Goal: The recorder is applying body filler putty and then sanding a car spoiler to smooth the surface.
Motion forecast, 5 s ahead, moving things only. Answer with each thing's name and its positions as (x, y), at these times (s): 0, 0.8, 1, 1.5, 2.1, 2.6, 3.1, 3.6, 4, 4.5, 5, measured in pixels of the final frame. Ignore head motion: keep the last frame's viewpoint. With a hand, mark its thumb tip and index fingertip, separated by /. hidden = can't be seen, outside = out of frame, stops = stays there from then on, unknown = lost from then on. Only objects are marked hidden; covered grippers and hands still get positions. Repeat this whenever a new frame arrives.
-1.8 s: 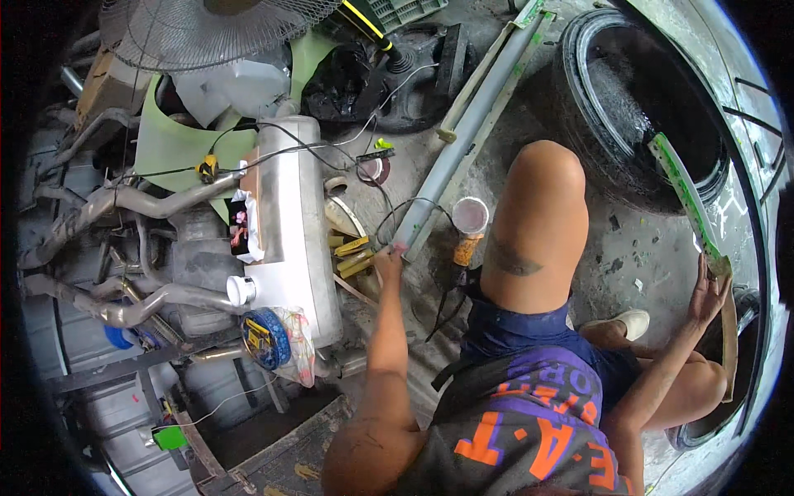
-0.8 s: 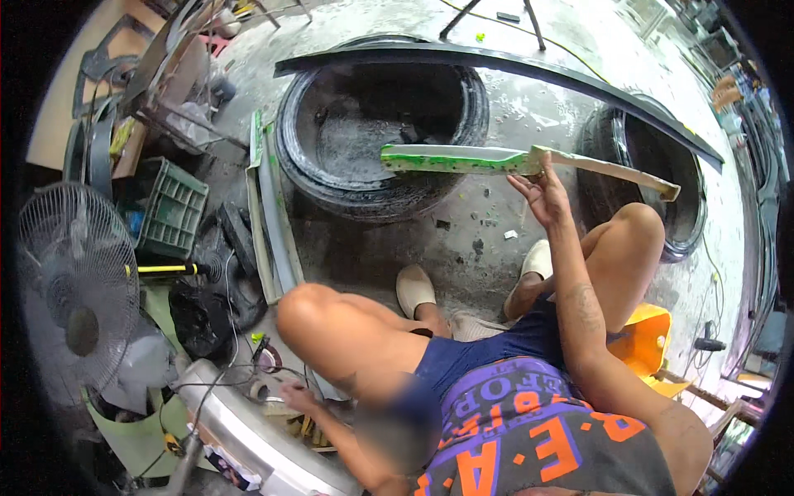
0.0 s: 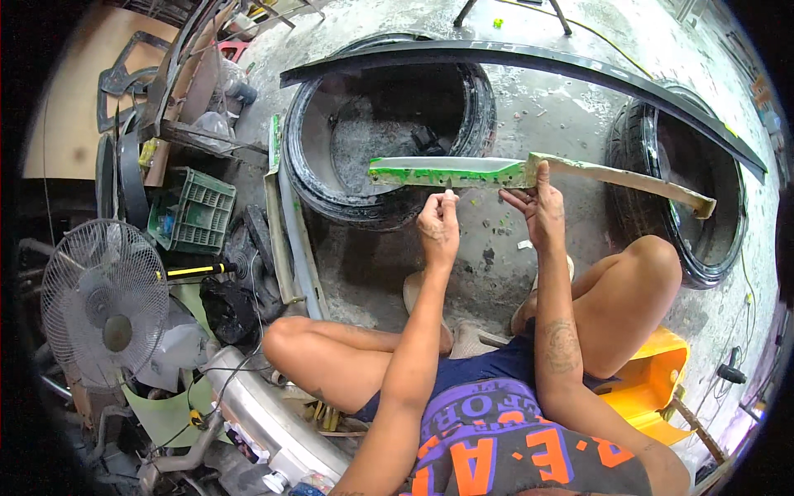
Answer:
small knife: (449, 192) (496, 190) (497, 189) (496, 187) (489, 189) (463, 189) (475, 188) stops
left hand: (449, 191)/(454, 202) (498, 191)/(497, 200) (499, 190)/(498, 199) (495, 187)/(497, 200) (488, 191)/(491, 199) (463, 192)/(470, 201) (474, 188)/(476, 194) stops

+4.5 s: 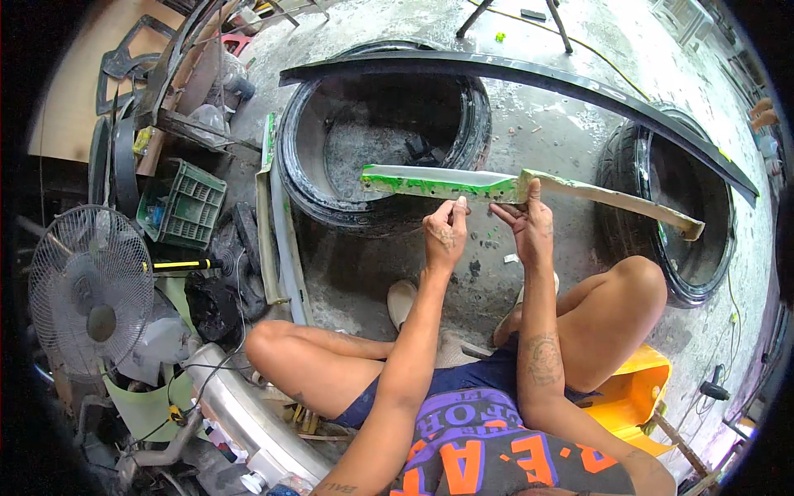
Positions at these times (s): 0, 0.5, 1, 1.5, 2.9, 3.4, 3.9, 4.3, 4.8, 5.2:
small knife: (462, 197) (465, 196) (478, 207) (465, 210) (466, 199) (468, 199) (473, 206) (438, 227) (435, 209) (427, 194)
left hand: (464, 199)/(466, 212) (465, 198)/(466, 211) (478, 209)/(478, 222) (466, 212)/(472, 218) (465, 202)/(467, 207) (468, 201)/(470, 208) (472, 207)/(475, 215) (437, 229)/(445, 236) (434, 216)/(444, 224) (426, 195)/(429, 203)

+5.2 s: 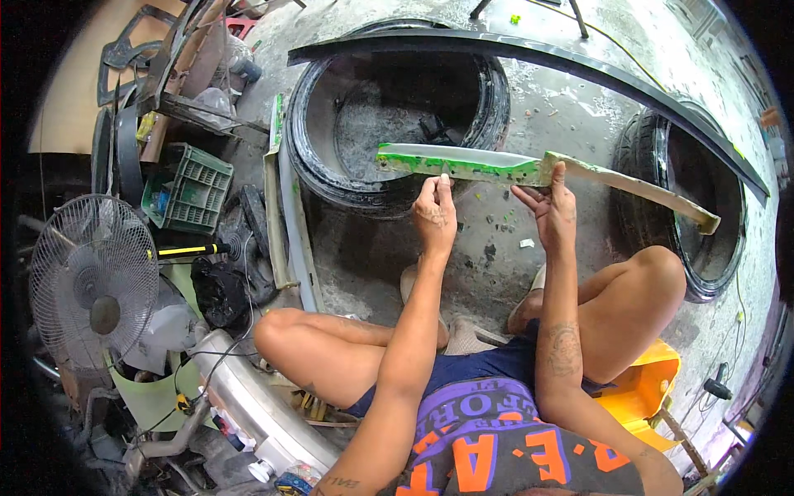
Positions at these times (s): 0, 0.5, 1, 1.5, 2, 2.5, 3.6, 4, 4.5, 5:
small knife: (444, 175) (446, 175) (452, 174) (447, 174) (449, 177) (455, 174) (461, 176) stops
left hand: (443, 176)/(446, 185) (446, 177)/(448, 182) (450, 176)/(452, 185) (447, 177)/(449, 186) (449, 180)/(451, 190) (456, 177)/(456, 188) (461, 179)/(460, 189) (457, 179)/(457, 187) (463, 181)/(461, 187) (463, 178)/(465, 187)

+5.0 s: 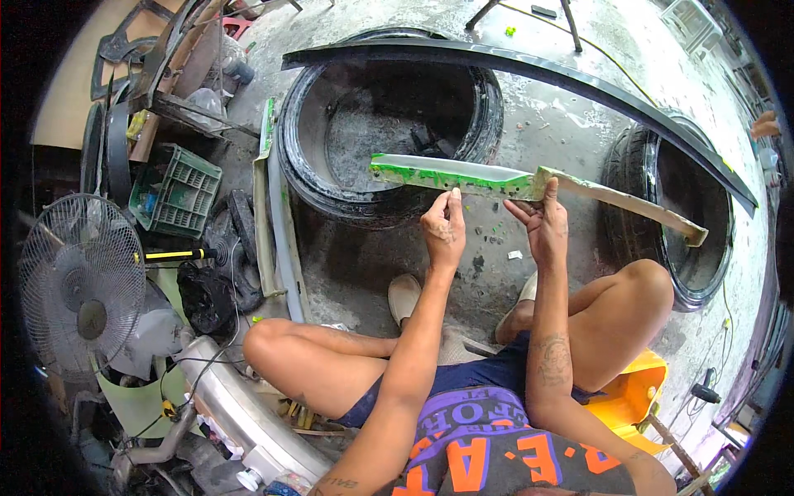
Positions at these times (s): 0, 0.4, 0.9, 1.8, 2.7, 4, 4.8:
gray spoiler piece with green tape: (535, 184) (534, 184) (534, 183) (531, 185) (536, 208) (536, 202) (527, 195)
small knife: (457, 187) (459, 189) (444, 197) (446, 195) (439, 263) (437, 210) (401, 234)
left hand: (457, 191)/(459, 199) (459, 192)/(461, 200) (446, 200)/(451, 207) (463, 198)/(457, 172) (440, 272)/(449, 269) (441, 207)/(438, 215) (413, 239)/(419, 242)
right hand: (560, 181)/(523, 186) (560, 182)/(524, 186) (560, 181)/(524, 185) (557, 183)/(519, 188) (527, 225)/(512, 215) (479, 224)/(483, 207) (493, 205)/(487, 202)

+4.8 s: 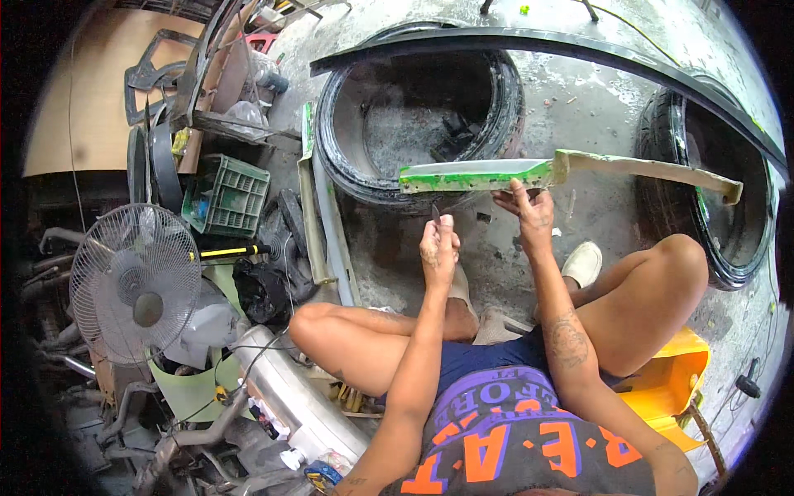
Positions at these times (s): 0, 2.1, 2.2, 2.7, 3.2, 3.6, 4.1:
small knife: (435, 216) (414, 185) stops
left hand: (446, 219)/(454, 222) (412, 187)/(421, 193) (411, 187)/(419, 193) (413, 185)/(420, 195) stops

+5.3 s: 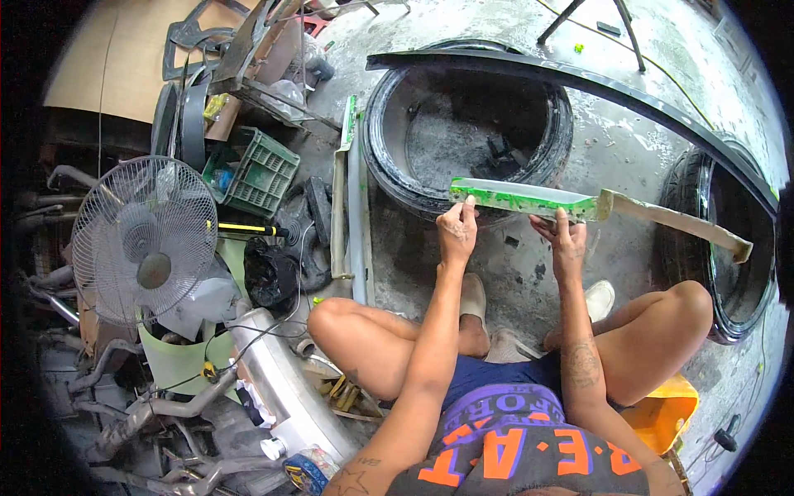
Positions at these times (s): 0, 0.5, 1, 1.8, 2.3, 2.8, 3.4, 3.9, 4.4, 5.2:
small knife: (470, 197) (472, 199) (480, 203) (491, 206) (447, 248) (472, 280) (467, 289) (490, 315) (341, 337) hidden
scrap of green masking tape: hidden hidden hidden hidden (454, 240) (482, 271) (496, 267) hidden hidden hidden
left hand: (471, 199)/(473, 214) (473, 201)/(474, 215) (482, 204)/(482, 219) (492, 207)/(492, 219) (451, 250)/(452, 257) (477, 283)/(478, 287) (473, 303)/(466, 300) (494, 320)/(491, 308) (347, 338)/(347, 344) (361, 363)/(359, 368)
right hand: (563, 211)/(557, 204) (562, 212)/(553, 209) (562, 212)/(553, 207) (563, 210)/(556, 208) (556, 224)/(551, 216) (526, 243)/(519, 243) (500, 265)/(497, 262) (516, 302)/(508, 300) (567, 265)/(564, 285) (543, 223)/(554, 207)

